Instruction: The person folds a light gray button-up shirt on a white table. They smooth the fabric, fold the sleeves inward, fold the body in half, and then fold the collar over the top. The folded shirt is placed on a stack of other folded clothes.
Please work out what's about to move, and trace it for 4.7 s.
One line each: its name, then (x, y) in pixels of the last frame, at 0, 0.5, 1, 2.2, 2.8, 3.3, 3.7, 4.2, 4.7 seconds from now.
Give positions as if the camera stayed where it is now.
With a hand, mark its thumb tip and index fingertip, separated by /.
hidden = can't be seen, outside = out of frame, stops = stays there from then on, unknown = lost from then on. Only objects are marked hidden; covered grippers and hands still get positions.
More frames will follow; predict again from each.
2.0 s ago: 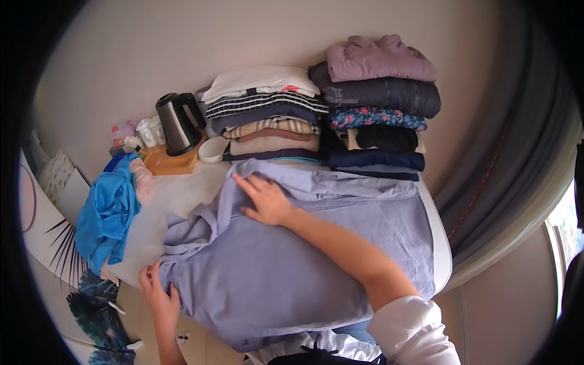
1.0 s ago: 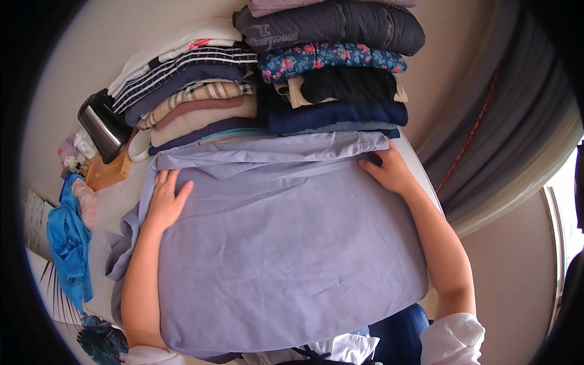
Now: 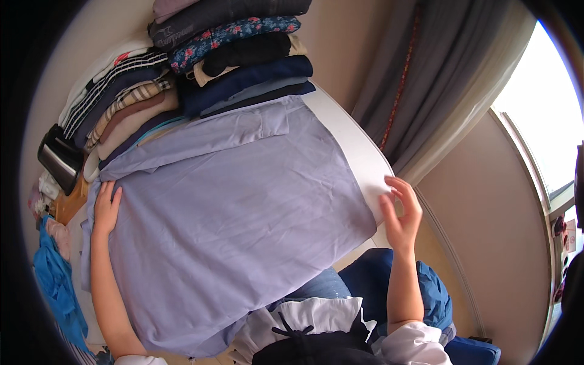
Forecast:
light gray button-up shirt: (228, 219) (227, 215) (241, 210) (167, 231) (167, 215) (186, 205) (164, 221) (162, 211) (159, 212)
left hand: (119, 189)/(115, 181) (172, 236)/(156, 200) (168, 171)/(157, 154) (122, 354)/(114, 327) (137, 314)/(122, 283) (131, 278)/(110, 261) (120, 279)/(111, 274) (134, 326)/(125, 322) (94, 267)/(95, 275)
right hand: (379, 197)/(387, 180) (300, 204)/(286, 162) (290, 129)/(288, 105) (374, 185)/(371, 182) (286, 332)/(252, 314) (223, 352)/(213, 342) (290, 149)/(263, 155) (306, 167)/(290, 151) (203, 291)/(172, 275)

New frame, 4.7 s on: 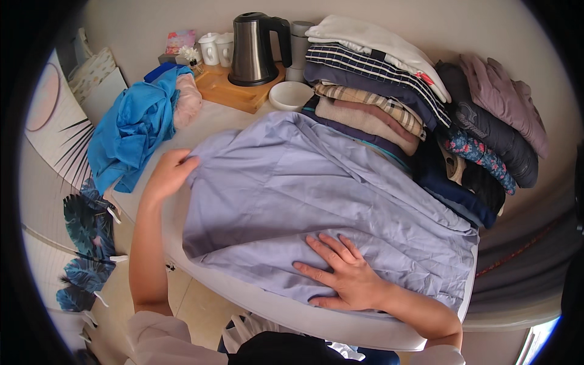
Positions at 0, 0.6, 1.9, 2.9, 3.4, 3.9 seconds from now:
light gray button-up shirt: (333, 214) (345, 226) (379, 251) (368, 245) (340, 236) (335, 236)
left hand: (202, 166)/(194, 171) (252, 246)/(268, 214) (174, 230)/(185, 208) (252, 241)/(238, 230) (249, 255)/(246, 245) (219, 254)/(229, 241)
right hand: (311, 301)/(298, 268) (305, 310)/(292, 272) (439, 316)/(443, 307) (415, 294)/(429, 277) (436, 295)/(445, 289) (427, 300)/(435, 299)

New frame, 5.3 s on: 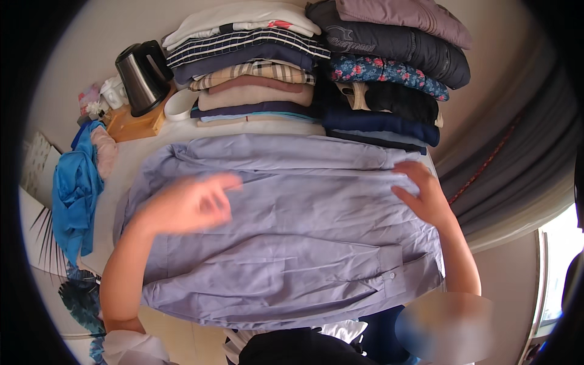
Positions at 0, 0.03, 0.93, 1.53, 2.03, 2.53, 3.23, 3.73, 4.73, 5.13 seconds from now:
light gray button-up shirt: (283, 224) (282, 223) (285, 230) (287, 232) (284, 232) (292, 229) (262, 235) (245, 241) (258, 234) (253, 235)
left hand: (222, 230)/(237, 192) (216, 203)/(224, 162) (142, 167)/(151, 159) (133, 154)/(144, 153) (150, 180)/(163, 178) (155, 194)/(160, 185) (157, 188)/(160, 183) (145, 182)/(134, 170) (183, 178)/(175, 171) (168, 200)/(182, 169)
right hand: (397, 197)/(397, 181) (392, 185)/(392, 168) (390, 326)/(384, 313) (396, 190)/(396, 179) (405, 205)/(405, 191) (415, 200)/(417, 197) (335, 323)/(334, 317) (360, 326)/(358, 318) (270, 239)/(259, 236) (295, 248)/(297, 234)

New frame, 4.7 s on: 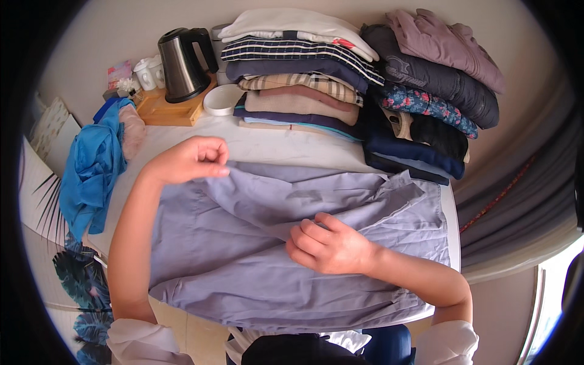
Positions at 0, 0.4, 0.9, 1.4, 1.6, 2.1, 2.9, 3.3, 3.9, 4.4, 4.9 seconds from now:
light gray button-up shirt: (297, 242) (287, 242) (312, 238) (312, 237) (294, 243) (268, 238) (272, 236) (281, 240) (339, 244) (341, 245) (345, 248)
left hand: (226, 175)/(218, 167) (200, 193)/(220, 165) (262, 247)/(280, 233) (253, 253)/(277, 226) (226, 226)/(242, 192) (160, 191)/(179, 167) (166, 173)/(174, 173) (159, 174)/(160, 178) (237, 249)/(276, 232) (216, 212)/(252, 206) (234, 191)/(261, 185)
right hand: (307, 247)/(299, 244) (327, 258)/(332, 246) (399, 197)/(409, 194) (410, 203)/(417, 203) (406, 211)/(417, 200) (320, 256)/(300, 238) (306, 258)/(277, 251) (298, 271)/(272, 253) (420, 208)/(418, 197) (423, 234)/(421, 229) (440, 241)/(440, 236)

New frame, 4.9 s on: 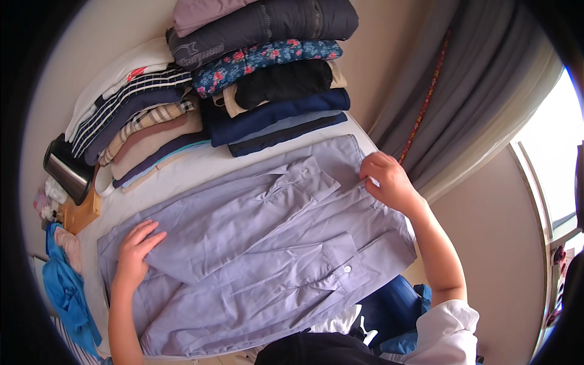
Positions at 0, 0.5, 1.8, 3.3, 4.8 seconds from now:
light gray button-up shirt: (255, 251) (235, 258) (166, 288) (185, 275) (197, 266)
left hand: (148, 251)/(162, 234) (148, 259)/(151, 234) (150, 350)/(142, 334) (188, 304)/(176, 299) (198, 284)/(195, 251)
right hand: (369, 182)/(365, 178) (267, 270)/(251, 262) (188, 303)/(181, 298) (209, 278)/(195, 265) (205, 222)/(195, 218)

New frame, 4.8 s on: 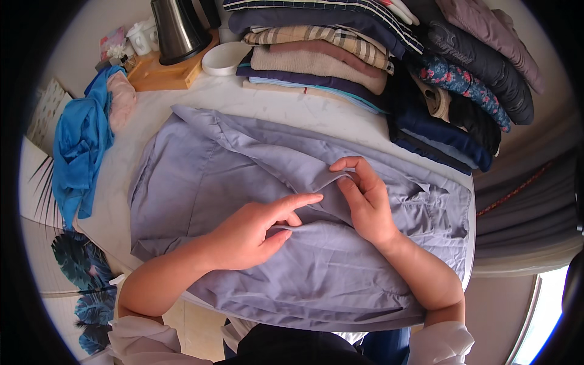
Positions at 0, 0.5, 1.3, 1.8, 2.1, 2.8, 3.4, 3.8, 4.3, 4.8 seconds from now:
light gray button-up shirt: (301, 219) (289, 218) (285, 215) (284, 219) (281, 221) (242, 214) (243, 211) (250, 211) (250, 215) (273, 194)
left hand: (289, 237)/(316, 204) (226, 179)/(236, 170) (248, 157)/(241, 114) (238, 147)/(209, 117) (179, 142)/(179, 127) (147, 248)/(140, 243) (150, 217)/(144, 216) (149, 226)/(144, 217) (141, 255)/(140, 239) (155, 226)/(150, 218)
right hand: (340, 181)/(333, 170) (322, 223)/(321, 205) (307, 257)/(304, 241) (305, 256)/(303, 238) (306, 255)/(302, 238) (232, 250)/(235, 233) (250, 235)/(262, 224) (282, 233)/(279, 216) (277, 252)/(267, 221) (288, 219)/(280, 181)

